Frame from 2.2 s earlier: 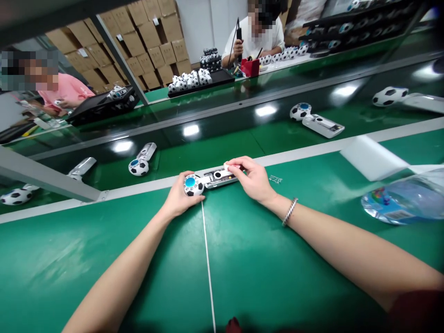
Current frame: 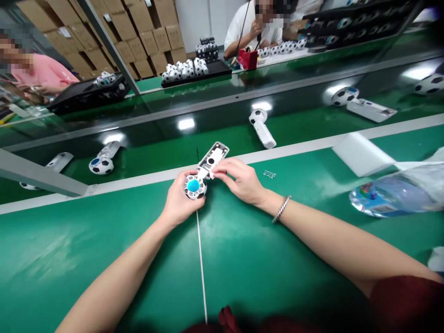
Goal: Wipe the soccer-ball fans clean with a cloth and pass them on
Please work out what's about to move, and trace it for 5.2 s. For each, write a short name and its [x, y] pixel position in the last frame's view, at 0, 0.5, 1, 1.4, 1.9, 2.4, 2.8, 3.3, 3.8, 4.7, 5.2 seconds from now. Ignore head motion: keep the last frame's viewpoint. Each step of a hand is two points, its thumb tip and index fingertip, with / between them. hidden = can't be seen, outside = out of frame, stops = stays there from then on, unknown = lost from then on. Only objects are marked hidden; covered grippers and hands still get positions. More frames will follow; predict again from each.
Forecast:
small white cloth: [212, 174] [200, 186] [207, 182] [218, 163] [219, 164] [214, 166] [218, 158] [223, 156] [210, 174] [209, 176] [220, 160]
soccer-ball fan: [205, 172] [211, 181] [211, 182] [209, 182] [216, 140] [225, 161] [226, 149] [320, 110] stops
soccer-ball fan: [105, 158] [105, 158] [105, 158] [105, 158] [105, 158] [105, 158] [105, 158] [174, 138] [210, 171] [215, 174] [218, 141]
left hand: [200, 197]/[196, 174] [206, 203]/[206, 182] [205, 203]/[206, 181] [204, 201]/[203, 178] [197, 146]/[209, 136] [215, 182]/[211, 160] [215, 162]/[218, 143] [185, 149]/[169, 138] [207, 197]/[203, 174] [211, 198]/[208, 176] [197, 153]/[210, 142]
right hand: [217, 174]/[213, 174] [205, 194]/[203, 195] [210, 185]/[207, 186] [221, 167]/[218, 168] [223, 167]/[220, 166] [218, 168]/[213, 167] [221, 163]/[217, 162] [224, 158]/[221, 159] [216, 174]/[212, 175] [212, 177]/[208, 179] [223, 162]/[218, 163]

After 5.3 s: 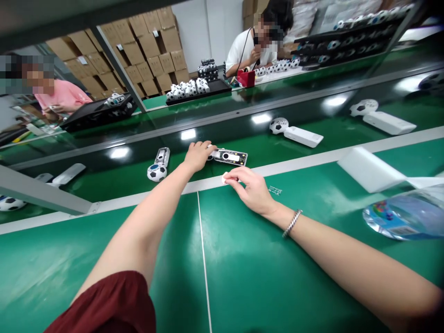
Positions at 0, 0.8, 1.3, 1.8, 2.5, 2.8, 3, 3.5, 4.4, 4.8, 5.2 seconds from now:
small white cloth: [225, 179] [224, 181] [207, 204] [207, 199] [225, 179] [226, 176] [226, 177] [225, 177] [225, 178] [229, 172] [221, 184]
soccer-ball fan: [225, 156] [390, 117] stops
soccer-ball fan: [158, 165] [192, 173] [218, 198] [218, 199] [215, 191] [220, 180] [224, 183] [225, 167] [300, 150] stops
soccer-ball fan: [61, 177] [61, 177] [61, 177] [61, 177] [61, 177] [61, 177] [61, 177] [61, 177] [148, 166] [155, 162] [211, 207]
left hand: [203, 158]/[217, 149] [195, 193]/[184, 176] [212, 222]/[210, 195] [212, 222]/[210, 195] [202, 204]/[206, 184] [199, 188]/[210, 172] [203, 195]/[211, 175] [211, 172]/[221, 157] [151, 181]/[155, 168] [163, 177]/[153, 161] [212, 228]/[202, 203]
right hand: [228, 180]/[224, 181] [226, 182]/[223, 183] [211, 209]/[208, 210] [212, 202]/[208, 203] [228, 178]/[225, 178] [229, 177]/[226, 176] [229, 176]/[226, 177] [228, 178]/[225, 178] [227, 179]/[225, 179] [232, 173]/[229, 173] [226, 184]/[222, 184]

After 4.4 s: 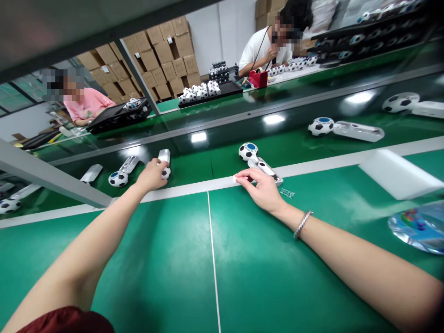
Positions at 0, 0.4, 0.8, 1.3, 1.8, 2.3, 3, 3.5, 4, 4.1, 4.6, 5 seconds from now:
small white cloth: [236, 179] [240, 172] [232, 184] [213, 209] [225, 195] [231, 182] [233, 181] [222, 206] [219, 214] [217, 217] [227, 187] [227, 190]
soccer-ball fan: [163, 165] [172, 160] [223, 204] [222, 203] [223, 205] [223, 178] [246, 156] stops
soccer-ball fan: [123, 172] [123, 172] [123, 172] [123, 172] [123, 172] [123, 172] [178, 161] [219, 211] [217, 211] [218, 211] [218, 192] [219, 160]
left hand: [164, 179]/[168, 168] [176, 175]/[167, 160] [222, 227]/[212, 202] [221, 225]/[213, 201] [222, 226]/[214, 201] [204, 183]/[214, 173] [184, 174]/[174, 163] [209, 231]/[217, 203] [209, 231]/[217, 204] [209, 230]/[217, 204] [206, 207]/[212, 186] [205, 154]/[215, 145]
right hand: [238, 179]/[236, 179] [243, 173]/[240, 174] [236, 185]/[233, 184] [217, 216]/[213, 216] [229, 196]/[224, 197] [235, 184]/[231, 184] [237, 182]/[233, 182] [228, 207]/[222, 208] [221, 219]/[218, 221] [220, 222]/[217, 224] [232, 192]/[227, 191] [232, 193]/[228, 195]

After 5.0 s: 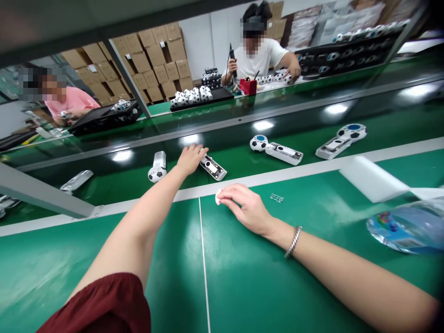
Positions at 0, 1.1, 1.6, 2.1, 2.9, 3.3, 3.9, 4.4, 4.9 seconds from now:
small white cloth: [218, 197] [210, 215] [208, 226] [217, 200] [217, 201] [212, 204] [212, 207] [202, 222] [209, 210]
soccer-ball fan: [210, 166] [349, 144] stops
soccer-ball fan: [157, 167] [210, 220] [211, 220] [211, 219] [221, 162] [299, 154] stops
soccer-ball fan: [75, 182] [75, 182] [75, 182] [75, 182] [75, 182] [131, 176] [207, 219] [215, 217] [216, 219]
left hand: [196, 159]/[206, 150] [212, 237]/[204, 209] [212, 238]/[206, 210] [212, 237]/[206, 210] [203, 161]/[215, 151] [143, 184]/[133, 173] [213, 231]/[204, 203] [216, 233]/[210, 208] [216, 233]/[210, 208]
right hand: [223, 200]/[219, 201] [217, 216]/[211, 216] [210, 228]/[207, 231] [222, 201]/[217, 202] [223, 203]/[217, 207] [216, 207]/[212, 210] [220, 206]/[215, 207] [209, 225]/[205, 228] [214, 214]/[208, 215]

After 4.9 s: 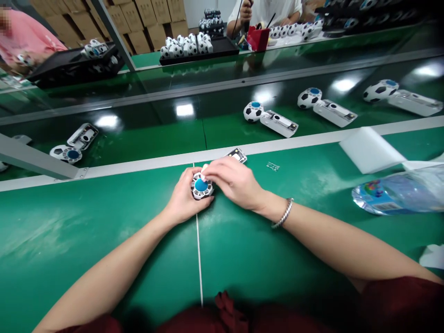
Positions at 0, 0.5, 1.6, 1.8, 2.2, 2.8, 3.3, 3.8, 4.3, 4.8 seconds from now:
small white cloth: [205, 172] [218, 152] [213, 161] [213, 165] [205, 181] [201, 173] [218, 154] [217, 158] [211, 162] [224, 151]
soccer-ball fan: [214, 175] [212, 159] [322, 103] stops
soccer-ball fan: [74, 144] [74, 144] [115, 137] [181, 159] [207, 169] [212, 171] [214, 163] [247, 88] [338, 76] [338, 76]
soccer-ball fan: outside outside outside outside outside outside outside outside [86, 129] [164, 145]
left hand: [210, 196]/[204, 173] [197, 178]/[201, 158] [128, 156]/[126, 142] [183, 184]/[183, 161] [207, 197]/[205, 172] [205, 197]/[207, 174] [203, 191]/[201, 165] [194, 122]/[209, 110] [111, 144]/[97, 132] [168, 175]/[166, 154]
right hand: [209, 176]/[203, 178] [223, 156]/[218, 155] [217, 163]/[213, 163] [217, 166]/[212, 167] [208, 186]/[204, 186] [207, 177]/[202, 178] [222, 157]/[217, 157] [219, 159]/[216, 163] [216, 161]/[213, 162] [227, 148]/[223, 149]

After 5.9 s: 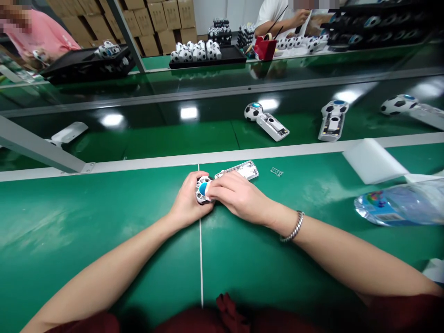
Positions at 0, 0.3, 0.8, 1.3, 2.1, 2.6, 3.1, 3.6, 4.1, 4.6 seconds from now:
small white cloth: [208, 192] [214, 171] [229, 153] [232, 148] [216, 168] [217, 168] [228, 154] [216, 174] [202, 186] [228, 159]
soccer-ball fan: [222, 181] [217, 185] [229, 177] [235, 168] [239, 119] stops
soccer-ball fan: [66, 135] [66, 135] [66, 135] [66, 135] [106, 130] [130, 132] [160, 140] [211, 186] [214, 184] [207, 179]
left hand: [210, 200]/[208, 178] [211, 199]/[208, 177] [210, 199]/[207, 175] [202, 188]/[206, 166] [126, 139]/[110, 121] [138, 150]/[139, 132] [160, 146]/[149, 135] [211, 208]/[204, 182] [209, 209]/[206, 185] [202, 201]/[197, 177]
right hand: [213, 194]/[208, 196] [218, 176]/[212, 177] [234, 156]/[227, 158] [236, 152]/[231, 153] [222, 170]/[217, 173] [222, 170]/[217, 174] [230, 154]/[226, 154] [221, 174]/[216, 174] [208, 196]/[203, 196] [230, 157]/[227, 159]

